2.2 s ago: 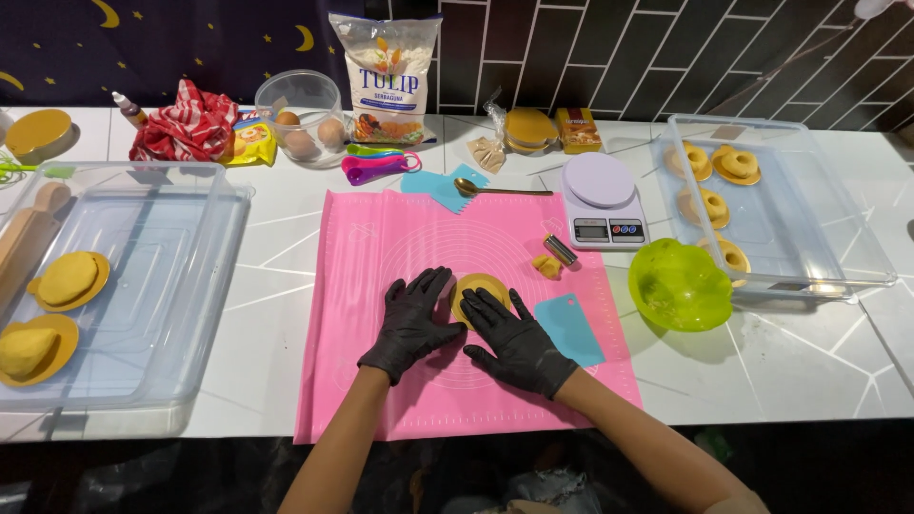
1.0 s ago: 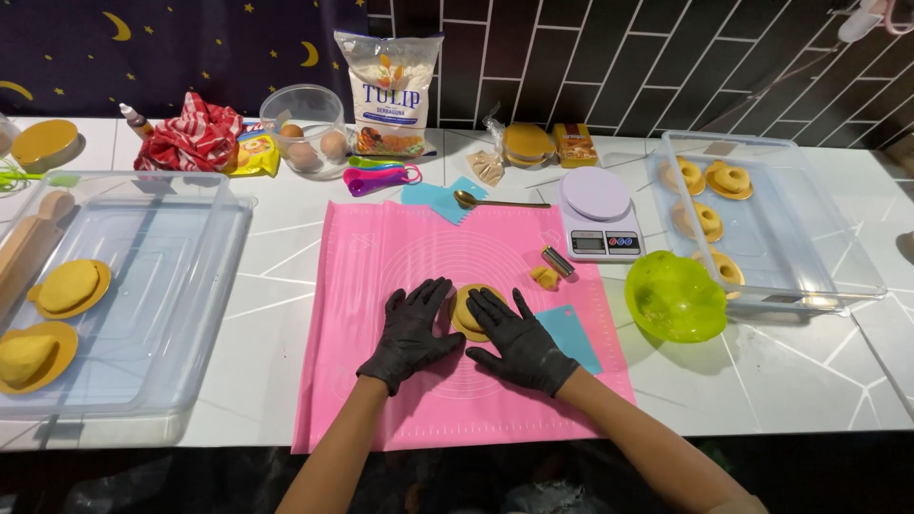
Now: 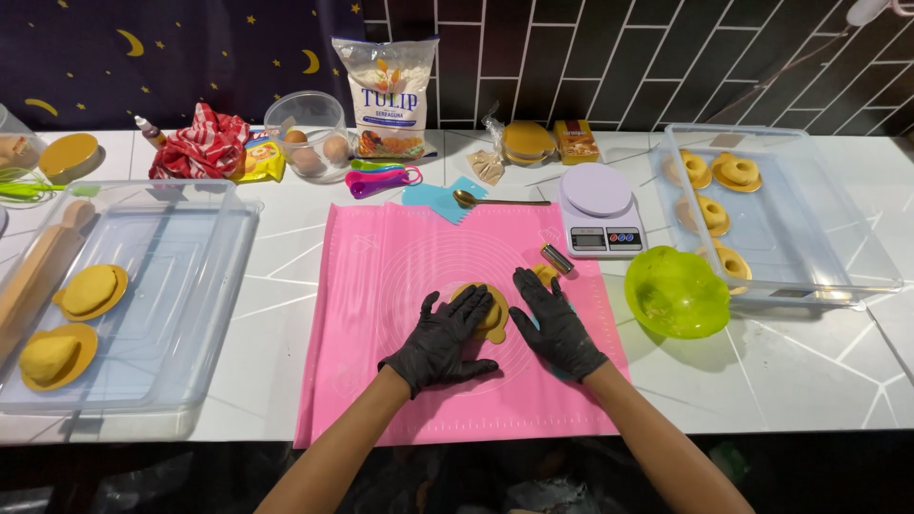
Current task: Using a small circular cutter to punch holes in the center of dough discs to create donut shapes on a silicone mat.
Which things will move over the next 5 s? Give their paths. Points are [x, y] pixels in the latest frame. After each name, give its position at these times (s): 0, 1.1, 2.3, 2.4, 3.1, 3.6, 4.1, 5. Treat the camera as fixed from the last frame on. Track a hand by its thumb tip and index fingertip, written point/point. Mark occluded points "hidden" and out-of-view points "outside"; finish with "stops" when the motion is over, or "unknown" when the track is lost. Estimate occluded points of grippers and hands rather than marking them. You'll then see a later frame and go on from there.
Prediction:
left hand: [495, 370]/[489, 300] [504, 365]/[495, 300] [433, 293]/[429, 261] [426, 287]/[424, 258] [432, 291]/[425, 260] [437, 305]/[443, 276] [434, 301]/[438, 271] [430, 301]/[440, 271]
right hand: [512, 310]/[514, 276] [520, 305]/[517, 277] [464, 363]/[463, 310] [463, 361]/[462, 313] [459, 347]/[460, 299] [459, 373]/[457, 313] [462, 344]/[464, 297] [457, 349]/[455, 300]

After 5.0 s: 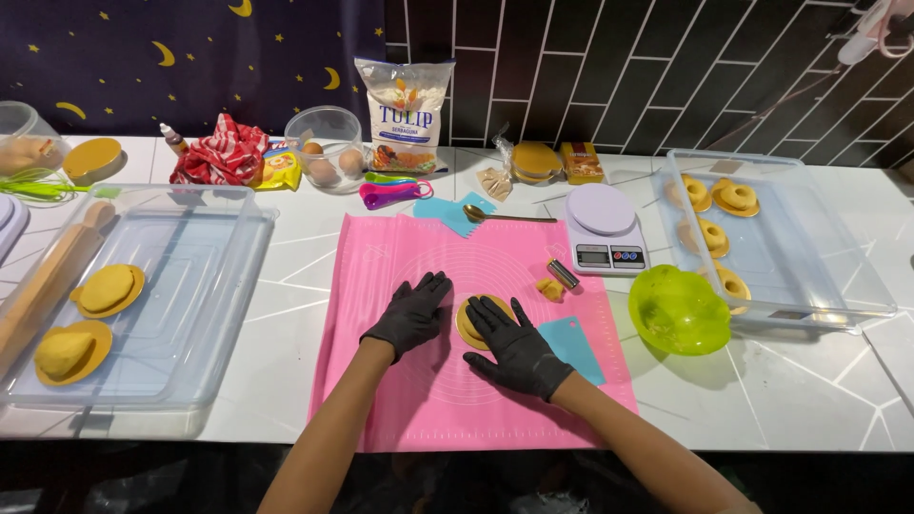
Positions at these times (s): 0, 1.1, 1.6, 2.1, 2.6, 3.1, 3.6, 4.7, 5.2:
right hand: [466, 358]/[465, 310] [473, 352]/[466, 312] [479, 352]/[474, 310] [473, 369]/[465, 325] [474, 348]/[472, 304] [472, 366]/[464, 317] [479, 362]/[471, 318] [482, 353]/[472, 315] [479, 344]/[475, 303]

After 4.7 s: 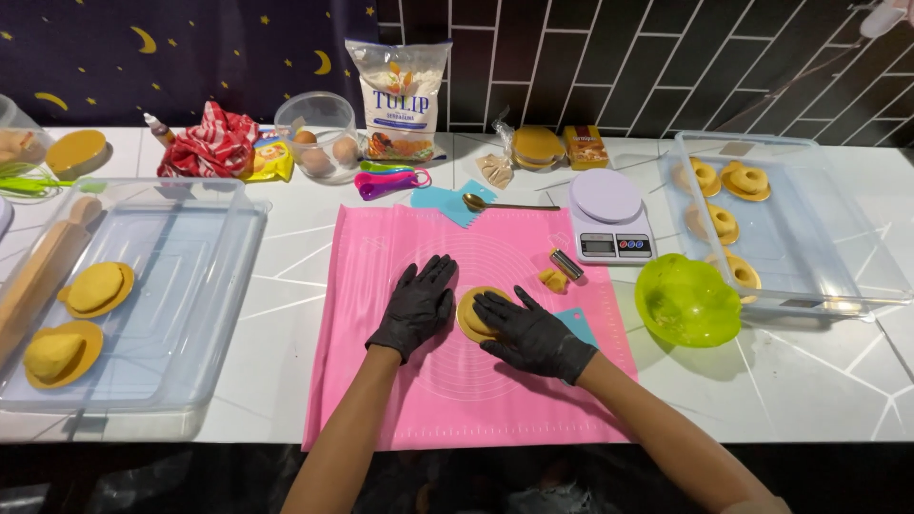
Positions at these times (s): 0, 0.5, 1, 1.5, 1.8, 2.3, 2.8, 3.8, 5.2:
left hand: [446, 295]/[454, 264] [445, 295]/[452, 265] [444, 295]/[453, 264] [445, 296]/[453, 264] [446, 295]/[453, 263] [480, 337]/[493, 290] [499, 354]/[502, 306] [505, 363]/[501, 308] [511, 358]/[508, 309]
right hand: [485, 348]/[474, 309] [481, 339]/[476, 296] [470, 355]/[461, 304] [480, 360]/[468, 314] [488, 359]/[473, 319] [521, 317]/[514, 288] [524, 316]/[518, 293] stops

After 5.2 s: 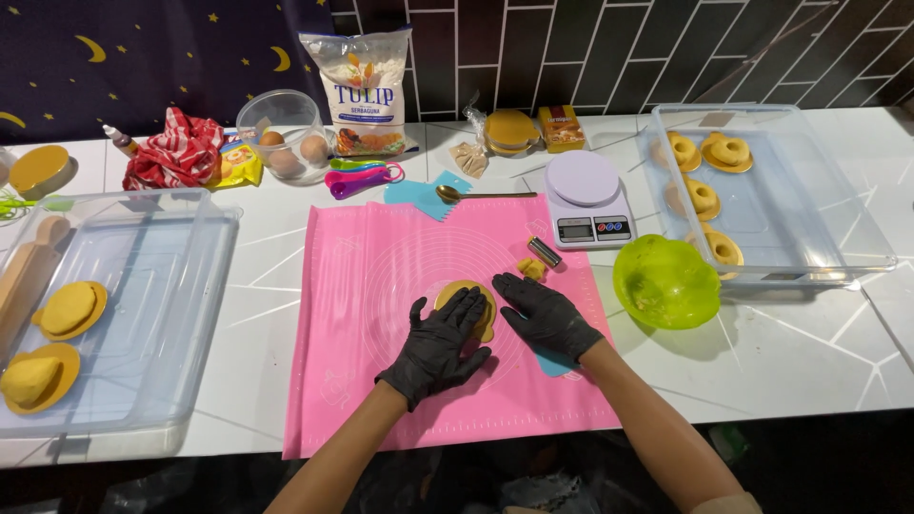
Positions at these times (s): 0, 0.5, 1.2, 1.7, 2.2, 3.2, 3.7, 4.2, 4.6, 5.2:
left hand: [488, 352]/[483, 303] [474, 359]/[470, 310] [482, 350]/[478, 299] [420, 292]/[416, 251] [412, 286]/[408, 253] stops
right hand: [504, 309]/[499, 286] [504, 310]/[497, 286] [504, 309]/[498, 284] [479, 328]/[472, 286] [458, 358]/[447, 307] [461, 344]/[453, 292] [456, 369]/[445, 315] [454, 351]/[445, 300] [457, 360]/[447, 311] [456, 343]/[449, 295]

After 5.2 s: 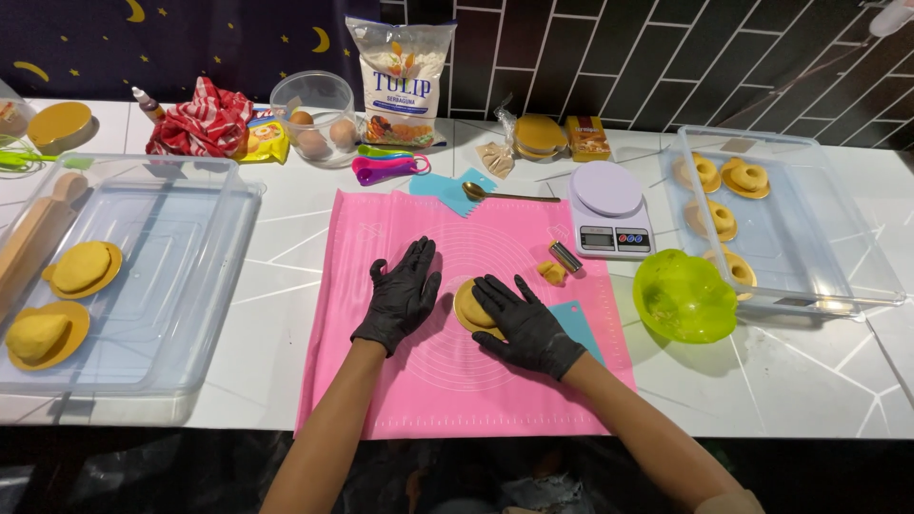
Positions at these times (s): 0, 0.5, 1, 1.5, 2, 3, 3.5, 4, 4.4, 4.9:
right hand: [476, 338]/[473, 290] [470, 346]/[461, 301] [483, 352]/[474, 311] [477, 331]/[472, 294] [483, 341]/[474, 304] [481, 345]/[471, 303] [482, 336]/[477, 295] [472, 345]/[463, 302] [481, 338]/[475, 293] [474, 343]/[466, 296]

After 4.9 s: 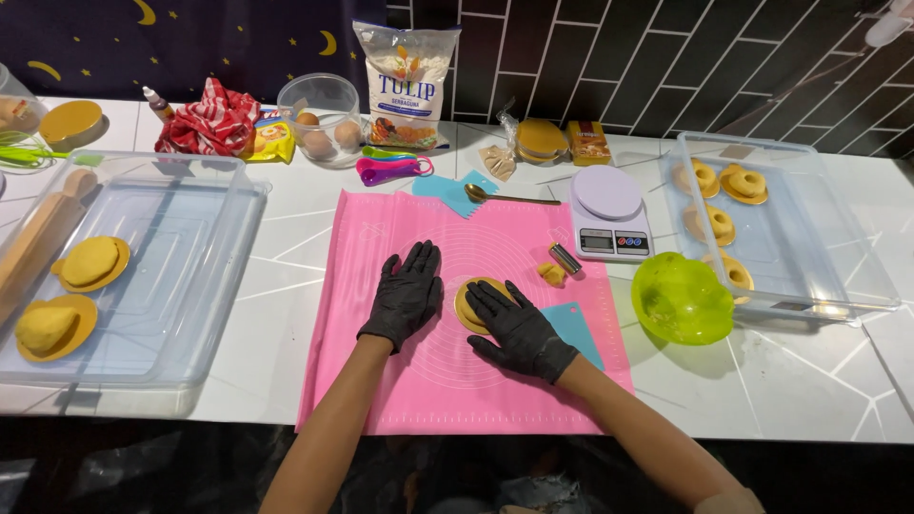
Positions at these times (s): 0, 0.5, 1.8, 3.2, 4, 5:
small cylindrical metal cutter: [566, 258] [566, 258] [566, 258] [566, 258] [552, 244] [577, 276]
left hand: [436, 284]/[439, 252] [436, 284]/[439, 252] [435, 283]/[438, 252] [438, 282]/[442, 251] [439, 284]/[442, 252] [576, 261]/[586, 266]
right hand: [472, 342]/[466, 296] [479, 342]/[473, 298] [471, 349]/[470, 301] [571, 270]/[579, 251] [559, 251]/[569, 240] [578, 292]/[572, 265]

